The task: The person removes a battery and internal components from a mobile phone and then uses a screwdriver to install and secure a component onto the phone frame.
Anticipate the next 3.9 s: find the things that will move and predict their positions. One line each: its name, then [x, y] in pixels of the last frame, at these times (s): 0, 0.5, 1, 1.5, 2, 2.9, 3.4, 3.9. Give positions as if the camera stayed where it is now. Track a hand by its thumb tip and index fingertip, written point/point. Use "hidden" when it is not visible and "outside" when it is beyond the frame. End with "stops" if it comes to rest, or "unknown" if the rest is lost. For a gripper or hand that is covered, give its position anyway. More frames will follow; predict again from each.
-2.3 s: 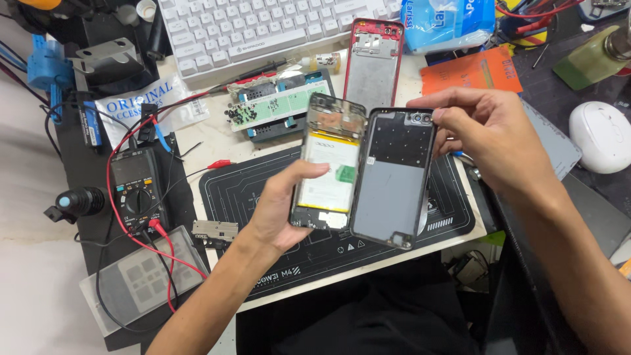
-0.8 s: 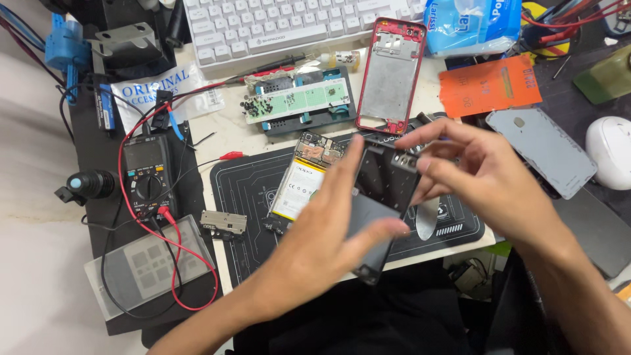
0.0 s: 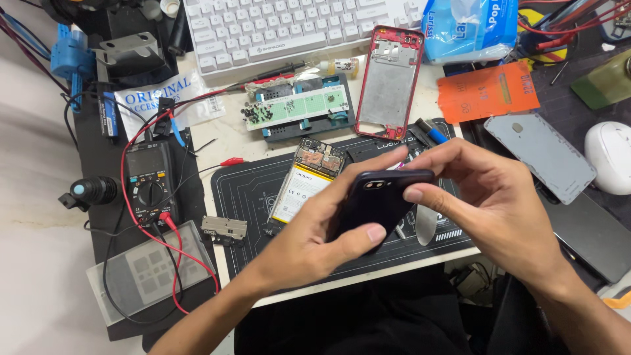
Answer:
dark purple OPPO back cover: [375, 209] [371, 217] [371, 217] [374, 212] [376, 221] [373, 223] [370, 230] [381, 231]
left hand: [376, 236]/[392, 161] [352, 190]/[367, 166] [353, 194]/[366, 169] [354, 199]/[365, 174] [356, 198]/[369, 175] [354, 197]/[370, 173] [348, 185]/[367, 171] [347, 184]/[358, 180]
right hand: [414, 195]/[411, 172] [401, 190]/[391, 168] [401, 194]/[388, 173] [405, 187]/[391, 169] [405, 185]/[394, 171] [416, 186]/[396, 171] [410, 179]/[392, 170] [406, 182]/[392, 172]

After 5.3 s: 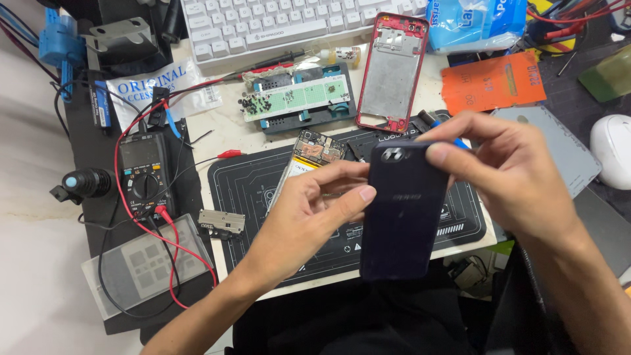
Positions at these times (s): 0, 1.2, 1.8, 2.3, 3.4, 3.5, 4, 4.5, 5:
dark purple OPPO back cover: [403, 210] [372, 218] [359, 191] [337, 171] [343, 174] [325, 161] [317, 159] [325, 174] [335, 194]
left hand: [362, 195]/[376, 179] [372, 203]/[384, 185] [351, 181]/[357, 163] [320, 166]/[318, 143] [325, 174]/[324, 154] [301, 162]/[294, 141] [297, 159]/[289, 142] [286, 146]/[296, 134] [302, 156]/[313, 149]
right hand: [434, 153]/[422, 143] [415, 169]/[394, 149] [398, 194]/[399, 178] [392, 203]/[393, 184] [389, 221]/[390, 178] [388, 222]/[388, 187] [395, 206]/[397, 193] [422, 196]/[389, 196] [385, 242]/[404, 235]

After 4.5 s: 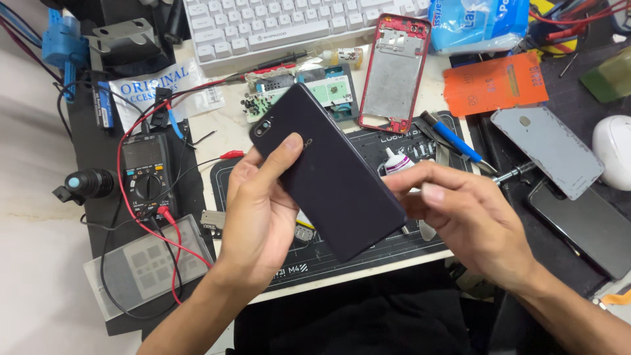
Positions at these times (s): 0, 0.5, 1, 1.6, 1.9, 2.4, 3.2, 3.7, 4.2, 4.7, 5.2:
dark purple OPPO back cover: [327, 172] [339, 192] [317, 182] [308, 203] [309, 206] [314, 208] [357, 191] [602, 190] outside outside outside
left hand: [289, 144]/[299, 131] [304, 154]/[315, 147] [304, 177]/[299, 141] [310, 199]/[291, 157] [313, 204]/[288, 154] [294, 200]/[293, 158] [356, 240]/[356, 137] [579, 160]/[595, 122] [614, 202]/[611, 219] [613, 198]/[576, 229] [615, 232]/[583, 250]
right hand: [424, 193]/[392, 194] [387, 239]/[407, 231] [373, 221]/[373, 211] [339, 276]/[333, 265] [336, 274]/[336, 260] [341, 282]/[346, 269] [384, 271]/[401, 234] [594, 214]/outside outside outside outside

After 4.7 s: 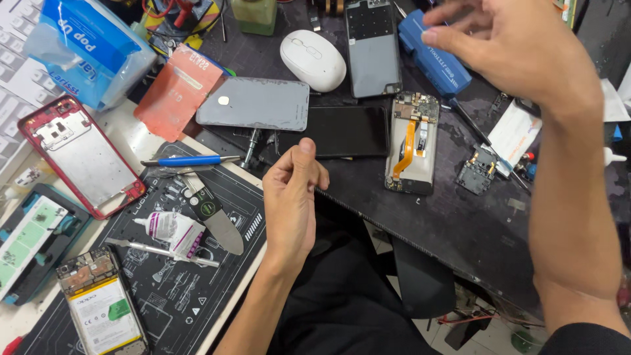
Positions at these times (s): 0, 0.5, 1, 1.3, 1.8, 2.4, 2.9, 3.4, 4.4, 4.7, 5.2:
black smartphone: [337, 131] [337, 131] [329, 134] [328, 135] [357, 131] [381, 141] [411, 137] [406, 157] [521, 61] [515, 74] [480, 91]
loose white battery with yellow edges: hidden hidden hidden hidden [348, 141] [347, 164] [335, 150] [317, 143] stops
left hand: [304, 140]/[310, 178] [328, 160]/[330, 184] [299, 170]/[310, 179] [291, 173]/[305, 181] [313, 178]/[315, 157] [339, 188]/[320, 141] [327, 168]/[311, 138] [326, 170]/[304, 127] [363, 146]/[363, 131] [384, 145]/[383, 123] [364, 156]/[367, 139]
right hand: [431, 35]/[436, 15] [429, 112]/[425, 81] [350, 175]/[341, 110] [346, 174]/[330, 99] [370, 150]/[351, 125] [391, 156]/[361, 148] [453, 132]/[376, 144] [442, 138]/[370, 154] [561, 68]/[473, 75] [512, 89]/[507, 71] [458, 120]/[510, 90]

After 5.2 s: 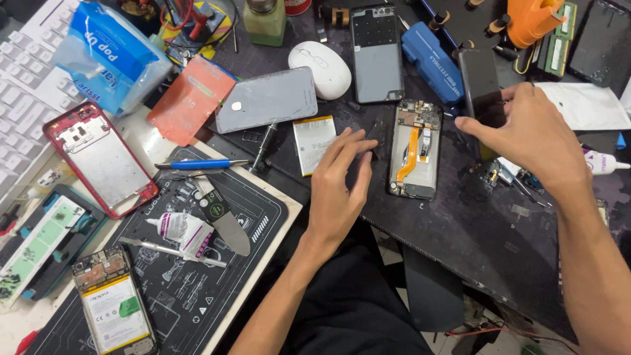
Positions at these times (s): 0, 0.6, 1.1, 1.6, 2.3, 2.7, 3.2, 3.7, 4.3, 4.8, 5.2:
metal motherboard cover plate: outside outside outside outside outside outside outside outside outside outside [152, 241]
phone chassis with orange flex cable: [415, 150] [415, 150] [410, 150] [412, 148] [400, 147] [380, 139] hidden hidden hidden hidden hidden
red phone frame with silver plate: [101, 160] [101, 160] [101, 160] [101, 160] [101, 160] [101, 160] [101, 160] [104, 158] [104, 152] [101, 147] [101, 147]
left hand: [367, 159]/[371, 143] [343, 159]/[343, 145] [404, 194]/[403, 173] [402, 190]/[399, 173] [385, 207]/[380, 185] [325, 231]/[312, 209] [290, 278]/[273, 265] [261, 314]/[243, 300] outside outside outside
right hand: [461, 127]/[513, 98] [458, 118]/[519, 85] [438, 150]/[445, 130] [471, 135]/[451, 125] [408, 190]/[400, 156] [351, 182]/[344, 168] [132, 202]/[133, 179] [96, 174]/[85, 147] [83, 192]/[73, 148] [70, 307]/[70, 282] [101, 305]/[108, 295]

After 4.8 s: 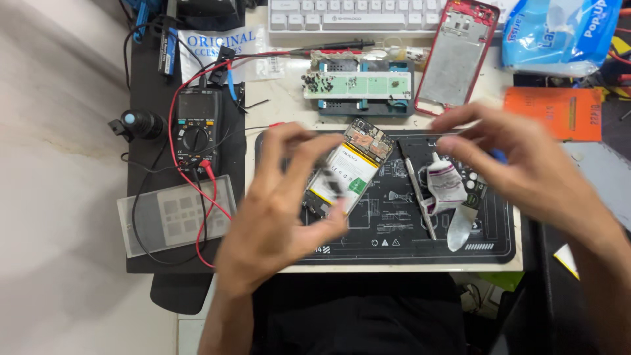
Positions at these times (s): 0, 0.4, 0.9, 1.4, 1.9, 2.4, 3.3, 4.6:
opened phone body with OPPO battery: [349, 172] [349, 172] [372, 166] [376, 169] [382, 205] [391, 193] [398, 179] [390, 193]
metal motherboard cover plate: [330, 182] [447, 157] [440, 157] [499, 120] [474, 125] [460, 121] [412, 143] [409, 157]
left hand: [337, 211]/[333, 145] [409, 200]/[389, 121] [387, 190]/[356, 117] [388, 158]/[379, 141] [395, 185]/[404, 117] [395, 164]/[413, 127] [401, 160]/[405, 129] [389, 135]/[404, 135]
right hand: [442, 152]/[437, 133] [458, 173]/[452, 170] [470, 184]/[464, 148] [553, 131]/[550, 116] [515, 116]/[501, 111] [488, 106]/[476, 103] [447, 138]/[448, 124] [444, 137]/[430, 142]

